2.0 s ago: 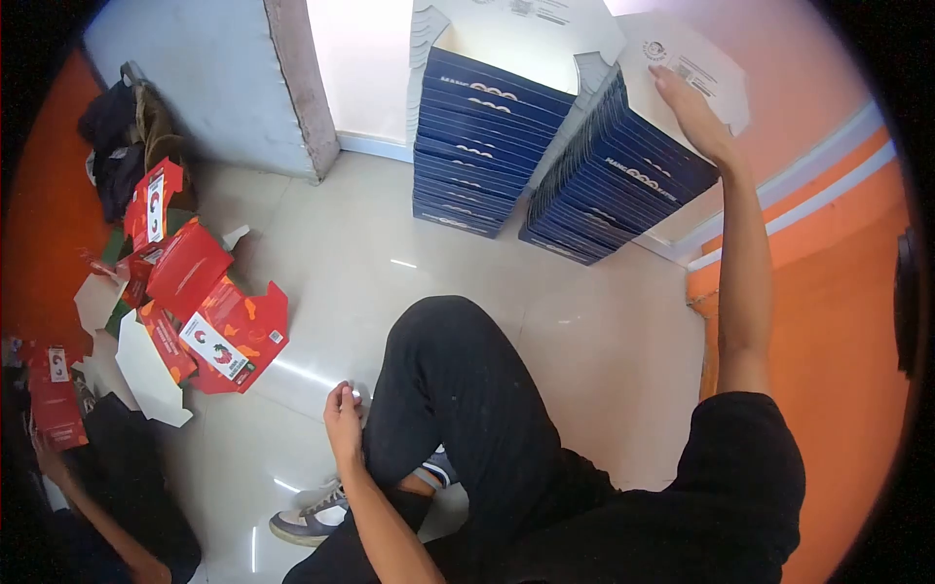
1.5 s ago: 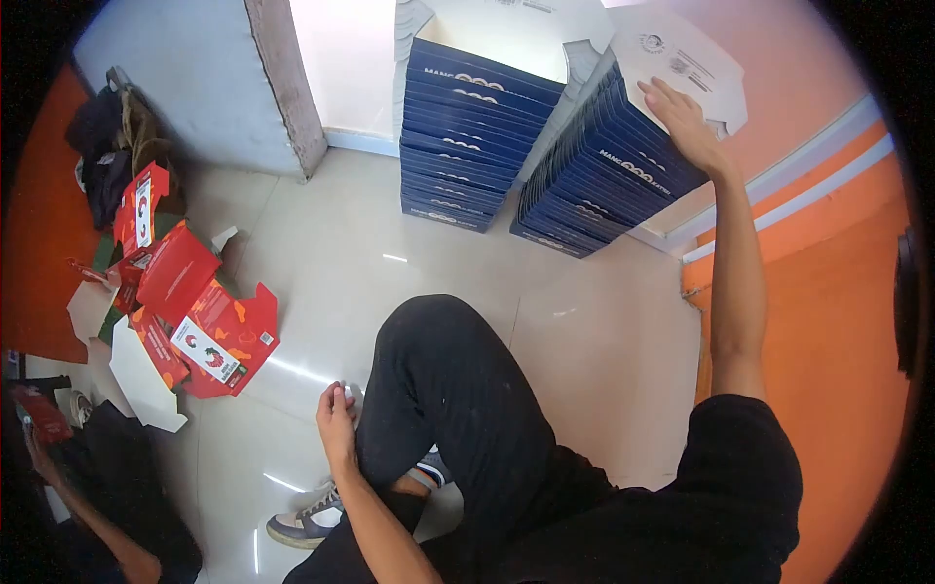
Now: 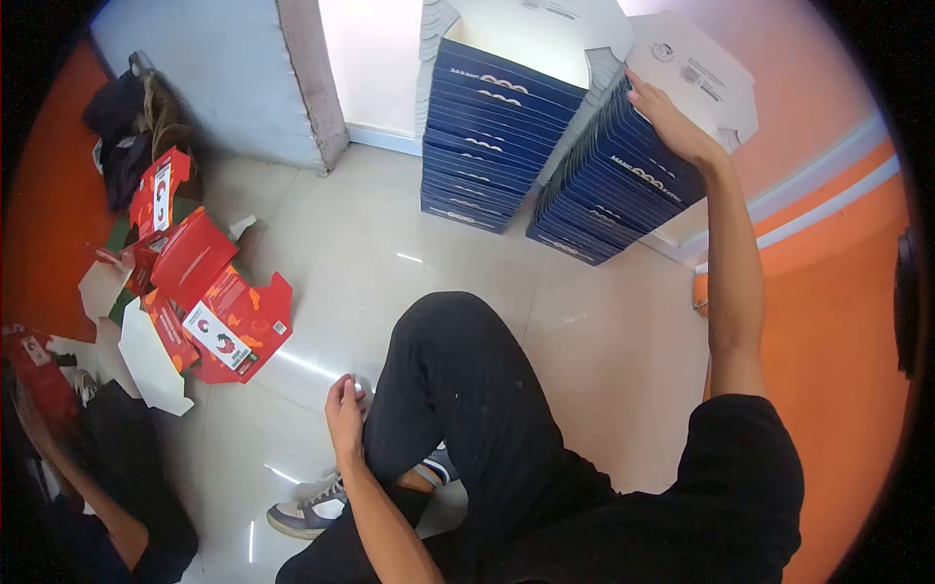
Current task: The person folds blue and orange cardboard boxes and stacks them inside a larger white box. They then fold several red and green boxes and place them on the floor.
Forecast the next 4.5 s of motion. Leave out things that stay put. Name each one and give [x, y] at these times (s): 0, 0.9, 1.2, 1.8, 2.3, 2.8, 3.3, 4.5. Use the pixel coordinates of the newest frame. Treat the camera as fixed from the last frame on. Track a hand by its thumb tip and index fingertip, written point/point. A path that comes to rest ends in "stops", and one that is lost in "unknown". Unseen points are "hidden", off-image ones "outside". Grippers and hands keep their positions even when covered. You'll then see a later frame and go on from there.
red and green cardboard box: [237, 327] [237, 338] [246, 366] [270, 384] [181, 445] [208, 411] [147, 467] [253, 405]
red and green cardboard box: [193, 257] [193, 257] [193, 257] [218, 286] [221, 304] [271, 358] [269, 420] [298, 429]
left hand: [347, 376]/[350, 372] [233, 389]/[229, 394] [194, 441]/[189, 431] [267, 419]/[256, 416] [216, 481]/[215, 480] [220, 447]/[217, 432] [190, 485]/[179, 470] [247, 434]/[240, 429]
right hand: [632, 91]/[628, 68] [271, 312]/[274, 292] [229, 301]/[232, 300] [242, 247]/[246, 221] [259, 317]/[259, 296] [308, 337]/[301, 327] [314, 395]/[306, 393] [313, 412]/[252, 343]

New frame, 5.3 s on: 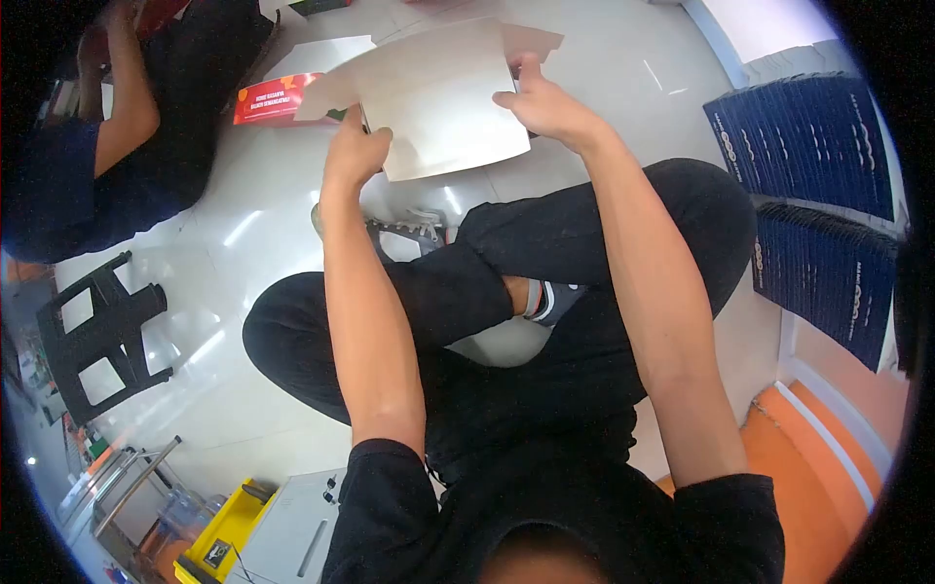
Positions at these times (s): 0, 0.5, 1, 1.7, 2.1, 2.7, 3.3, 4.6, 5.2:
red and green cardboard box: [443, 114] [441, 109] [415, 139] [406, 142] [395, 134] [401, 123] [401, 120] [432, 125] [425, 131]
left hand: [383, 127]/[371, 106] [382, 128]/[384, 112] [360, 170]/[342, 177] [465, 92]/[453, 106] [448, 89]/[435, 103] [460, 94]/[445, 110] [472, 152]/[479, 130] [383, 166]/[363, 145] [376, 165]/[357, 138]
right hand: [485, 92]/[507, 60] [497, 77]/[505, 70] [464, 105]/[470, 108] [496, 129]/[479, 106] [479, 120]/[478, 107] [478, 119]/[474, 103] [486, 141]/[482, 121] [497, 98]/[495, 101] [543, 25]/[561, 31]

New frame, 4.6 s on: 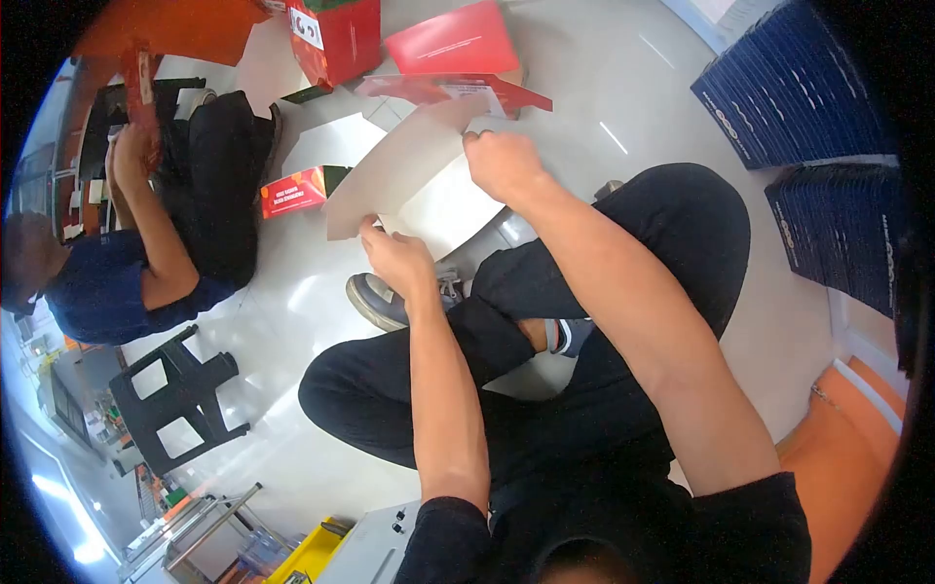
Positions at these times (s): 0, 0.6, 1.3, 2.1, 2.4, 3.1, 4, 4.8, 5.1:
red and green cardboard box: [453, 44] [453, 44] outside [424, 168] [396, 161] [388, 166] [370, 204] [357, 204] [359, 203]
left hand: [397, 237]/[375, 222] [388, 239]/[366, 219] [369, 233]/[352, 235] [409, 215]/[374, 214] [366, 233]/[352, 227] [364, 242]/[342, 217] [452, 215]/[443, 187] [436, 214]/[432, 190] [438, 215]/[437, 199]
right hand: [477, 153]/[479, 154] [483, 77]/[506, 73] outside [448, 154]/[455, 107] [430, 141]/[448, 113] [426, 138]/[443, 122] [455, 183]/[438, 166] [450, 180]/[434, 173] [456, 185]/[448, 182]

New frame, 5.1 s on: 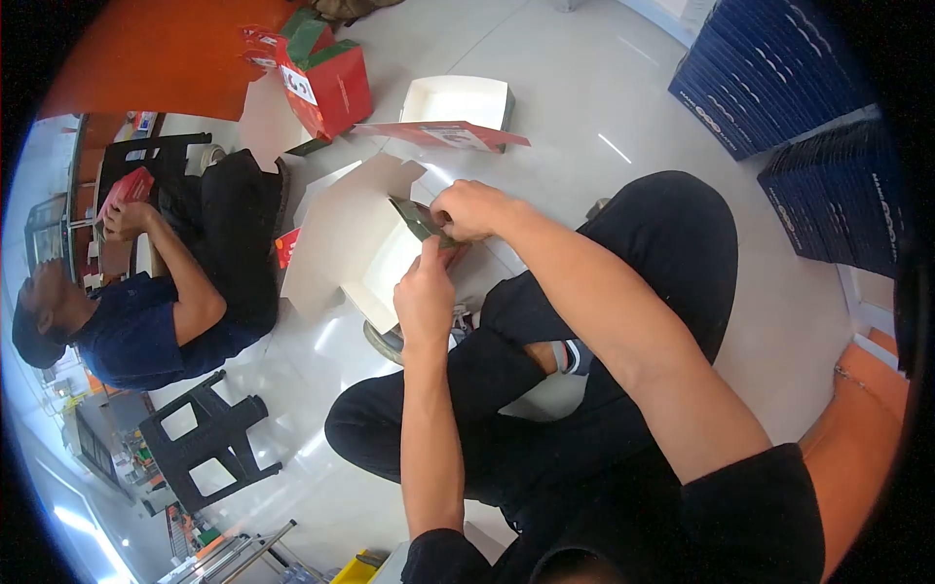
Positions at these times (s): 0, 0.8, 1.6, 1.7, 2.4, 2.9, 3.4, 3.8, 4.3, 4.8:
red and green cardboard box: [368, 248] [365, 245] [368, 243] [362, 241] [362, 236] [368, 240] [377, 245] [383, 241] [386, 235] [392, 221]
left hand: [439, 254]/[436, 240] [439, 254]/[440, 241] [424, 225]/[396, 209] [399, 209]/[390, 212] [401, 203]/[399, 215] [415, 201]/[424, 211] [342, 271]/[333, 271] [361, 284]/[349, 279] [367, 281]/[347, 271] [380, 266]/[350, 259]
right hand: [454, 223]/[447, 221] [449, 232]/[451, 224] [446, 223]/[437, 219] [441, 224]/[431, 219] [431, 219]/[426, 218] [419, 202]/[431, 202] [429, 218]/[432, 202] [440, 218]/[445, 214] [437, 208]/[448, 206] [453, 129]/[466, 118]

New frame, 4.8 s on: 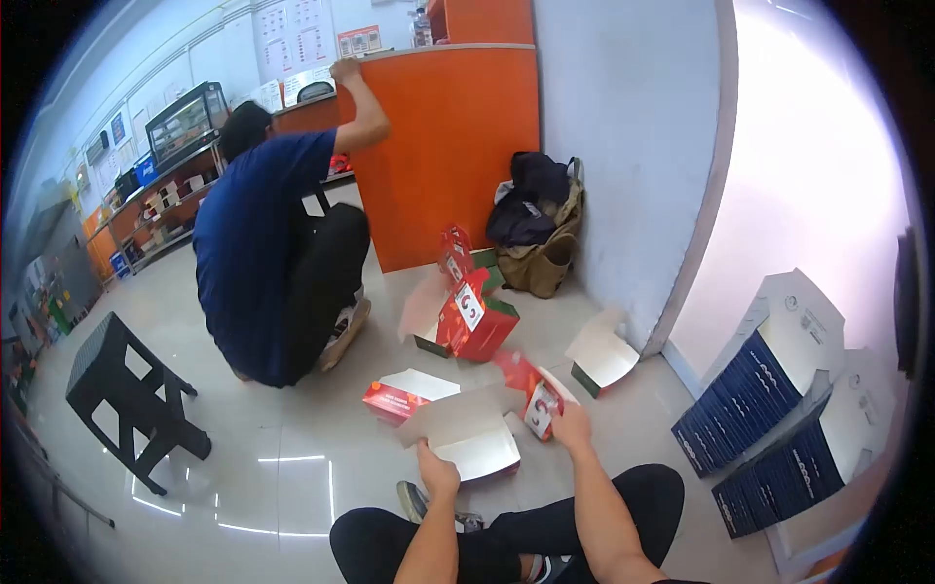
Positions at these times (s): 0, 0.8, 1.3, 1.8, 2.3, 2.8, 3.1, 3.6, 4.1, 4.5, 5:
red and green cardboard box: [544, 401] [493, 439] [461, 429] [455, 420] [447, 425] [440, 431] [434, 433] [443, 429] [450, 424] [455, 420] [457, 419]
left hand: [440, 456]/[423, 437] [445, 419]/[448, 416] [420, 428]/[407, 427] [429, 443]/[415, 440] [423, 450]/[408, 446] [492, 427]/[471, 420] [493, 438]/[483, 441] [492, 439]/[480, 443] [494, 439]/[483, 412] stops
right hand: [549, 406]/[556, 403] [529, 407]/[549, 375] [500, 422]/[509, 405] [494, 425]/[502, 407] [493, 447]/[493, 423] [495, 463]/[490, 436] [490, 463]/[491, 436] [498, 443]/[497, 435] [491, 444]/[489, 425] [492, 447]/[492, 429] [491, 446]/[494, 432]

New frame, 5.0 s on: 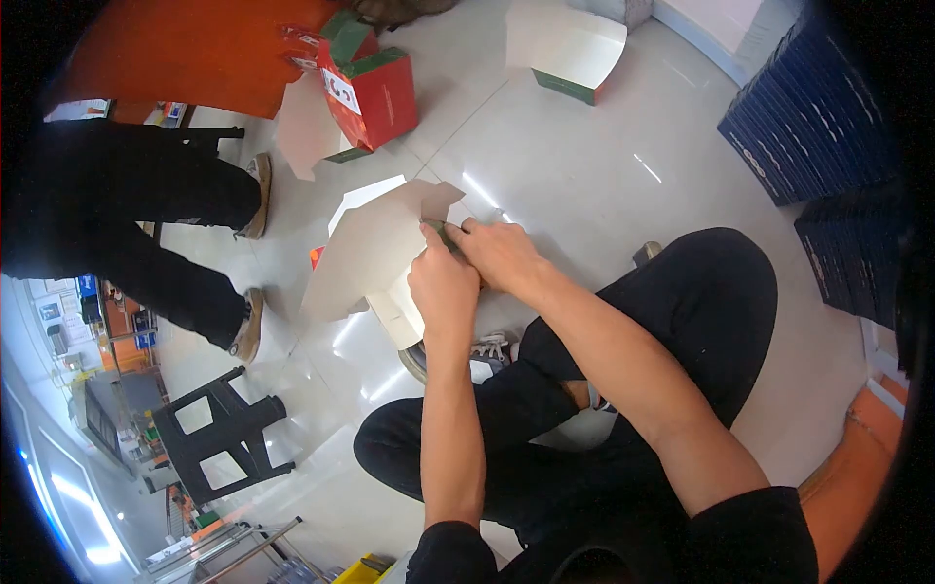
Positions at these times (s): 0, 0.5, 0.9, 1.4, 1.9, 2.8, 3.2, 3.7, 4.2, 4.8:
red and green cardboard box: [383, 263] [406, 261] [405, 262] [411, 263] [413, 269] [435, 260] [429, 260] [379, 356] [379, 356] hidden
red and green cardboard box: [570, 53] [570, 53] [570, 53] [570, 53] [570, 53] [570, 53] [568, 63] [342, 206] [422, 249] [419, 240]
left hand: [452, 253]/[419, 225] [474, 285]/[472, 255] [477, 283]/[478, 271] [394, 292]/[378, 283] [389, 313]/[375, 302] [394, 292]/[380, 278] [405, 283]/[389, 266] [326, 298]/[340, 266] [389, 283]/[379, 261] [387, 279]/[381, 272]
right hand: [460, 256]/[456, 229] [486, 254]/[479, 250] [494, 271]/[493, 269] [463, 248]/[478, 249] [482, 251]/[483, 249] [483, 181]/[506, 173] [592, 101]/[589, 93] [353, 314]/[338, 295] [463, 283]/[448, 206] [480, 283]/[446, 175]

